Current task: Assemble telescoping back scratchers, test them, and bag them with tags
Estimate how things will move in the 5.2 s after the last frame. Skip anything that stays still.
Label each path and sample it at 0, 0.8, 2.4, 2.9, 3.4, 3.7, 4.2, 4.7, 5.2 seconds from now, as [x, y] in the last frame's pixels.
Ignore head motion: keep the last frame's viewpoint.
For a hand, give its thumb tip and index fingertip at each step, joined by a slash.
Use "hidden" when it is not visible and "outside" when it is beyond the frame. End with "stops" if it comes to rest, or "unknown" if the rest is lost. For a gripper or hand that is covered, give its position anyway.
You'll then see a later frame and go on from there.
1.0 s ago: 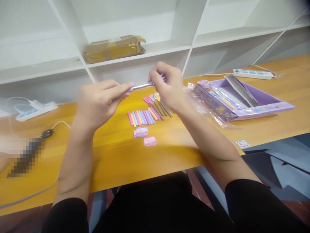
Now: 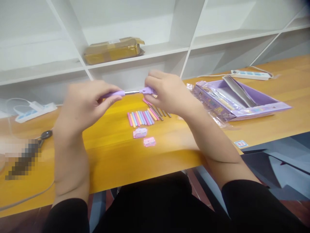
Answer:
purple telescoping back scratcher: [130, 93] [131, 101] [126, 79] [136, 73] [141, 73] [141, 74] [146, 71] stops
left hand: [119, 94]/[121, 94] [122, 102]/[124, 109] [83, 84]/[81, 94] [65, 91]/[64, 95] [76, 90]/[78, 95] [76, 93]/[76, 95] [75, 92]/[73, 95] [71, 89]/[71, 91] [69, 88]/[72, 93]
right hand: [145, 93]/[145, 93] [139, 100]/[138, 101] [159, 66]/[170, 76] [198, 50]/[214, 57] [206, 52]/[220, 56] [205, 53]/[217, 57] [217, 48]/[230, 54] [220, 47]/[231, 53] [212, 56]/[225, 57]

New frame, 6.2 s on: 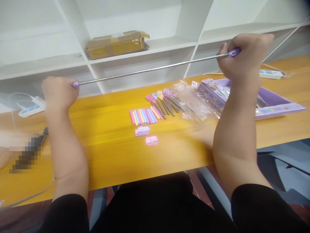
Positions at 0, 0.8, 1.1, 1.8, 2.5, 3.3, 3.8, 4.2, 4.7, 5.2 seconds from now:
purple telescoping back scratcher: [152, 70] [148, 71] [144, 81] [130, 97] [130, 97] [133, 97] [133, 93] [133, 89] [132, 83] [135, 76]
left hand: [74, 85]/[75, 90] [88, 84]/[90, 86] [112, 89]/[116, 96] [115, 96]/[114, 106] [118, 95]/[117, 104] [121, 96]/[119, 105] [117, 95]/[116, 103] [110, 93]/[111, 101] [100, 90]/[101, 97] [93, 87]/[94, 93]
right hand: [216, 55]/[232, 54] [196, 57]/[207, 60] [170, 74]/[174, 76] [142, 98]/[138, 101] [132, 98]/[138, 100] [143, 98]/[143, 101] [147, 92]/[147, 95] [152, 89]/[152, 92] [162, 81]/[160, 84] [178, 70]/[185, 73]

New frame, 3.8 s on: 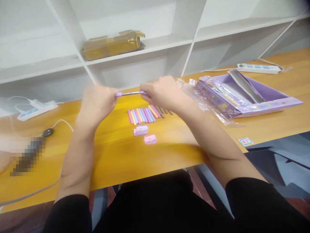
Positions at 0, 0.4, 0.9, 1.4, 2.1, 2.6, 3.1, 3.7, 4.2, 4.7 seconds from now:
purple telescoping back scratcher: [130, 93] [130, 89] [129, 83] [131, 76] [143, 65] [158, 66] [150, 65] stops
left hand: [114, 96]/[114, 104] [107, 94]/[108, 102] [97, 91]/[99, 98] [90, 88]/[91, 94] [64, 88]/[66, 92] [61, 90]/[64, 95] [50, 87]/[55, 95] [56, 86]/[57, 95] [60, 88]/[60, 95] [60, 89]/[64, 95]
right hand: [144, 92]/[144, 95] [149, 89]/[149, 91] [159, 80]/[157, 84] [173, 68]/[180, 71] [220, 51]/[225, 51] unknown

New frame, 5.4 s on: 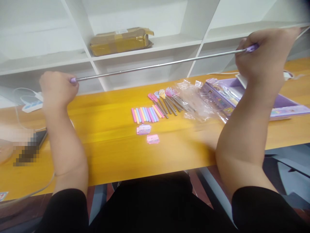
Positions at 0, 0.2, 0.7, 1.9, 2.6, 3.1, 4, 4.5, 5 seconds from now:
purple telescoping back scratcher: [160, 65] [161, 64] [159, 65] [147, 81] [140, 91] [140, 95] [141, 96] [140, 96] [137, 95]
left hand: [71, 82]/[71, 86] [72, 82]/[72, 86] [72, 81]/[72, 85] [118, 90]/[119, 94] [119, 94]/[122, 101] [126, 98]/[128, 105] [125, 100]/[127, 106] [126, 99]/[127, 105] [123, 96]/[124, 103]
right hand: [244, 56]/[244, 55] [243, 56]/[243, 55] [240, 56]/[236, 57] [176, 78]/[178, 78] [155, 87]/[151, 91] [151, 93]/[148, 98] [152, 92]/[151, 99] [138, 98]/[150, 100] [137, 96]/[148, 97]

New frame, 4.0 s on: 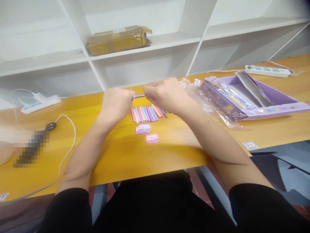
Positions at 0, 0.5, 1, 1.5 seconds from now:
purple telescoping back scratcher: [139, 96] [139, 96] [136, 94] [135, 85]
left hand: [124, 99]/[126, 106] [125, 98]/[126, 105] [122, 95]/[123, 103] [111, 89]/[112, 96]
right hand: [151, 91]/[149, 98] [136, 98]/[149, 99] [136, 95]/[146, 96] [151, 84]/[160, 88]

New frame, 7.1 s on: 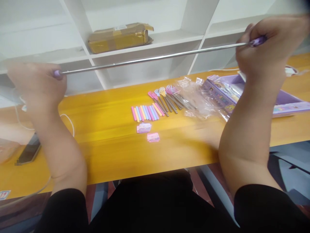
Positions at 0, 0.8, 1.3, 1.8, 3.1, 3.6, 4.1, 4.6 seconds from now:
purple telescoping back scratcher: [156, 58] [145, 89] [144, 97] [144, 97] [130, 79] [134, 84] [134, 84] [126, 68]
clear plastic bag: [195, 98] [195, 98] [195, 98] [195, 98] [195, 98] [194, 98] [193, 90] [191, 72]
left hand: [63, 71]/[65, 81] [122, 95]/[124, 101] [129, 100]/[131, 104] [128, 98]/[130, 104] [123, 87]/[120, 91] [127, 92]/[124, 95] [127, 91]/[125, 93] [132, 89]/[134, 91]
right hand: [237, 38]/[255, 43] [158, 85]/[158, 88] [149, 95]/[151, 97] [148, 94]/[151, 97] [214, 74]/[217, 78] [190, 95]/[200, 92] unknown

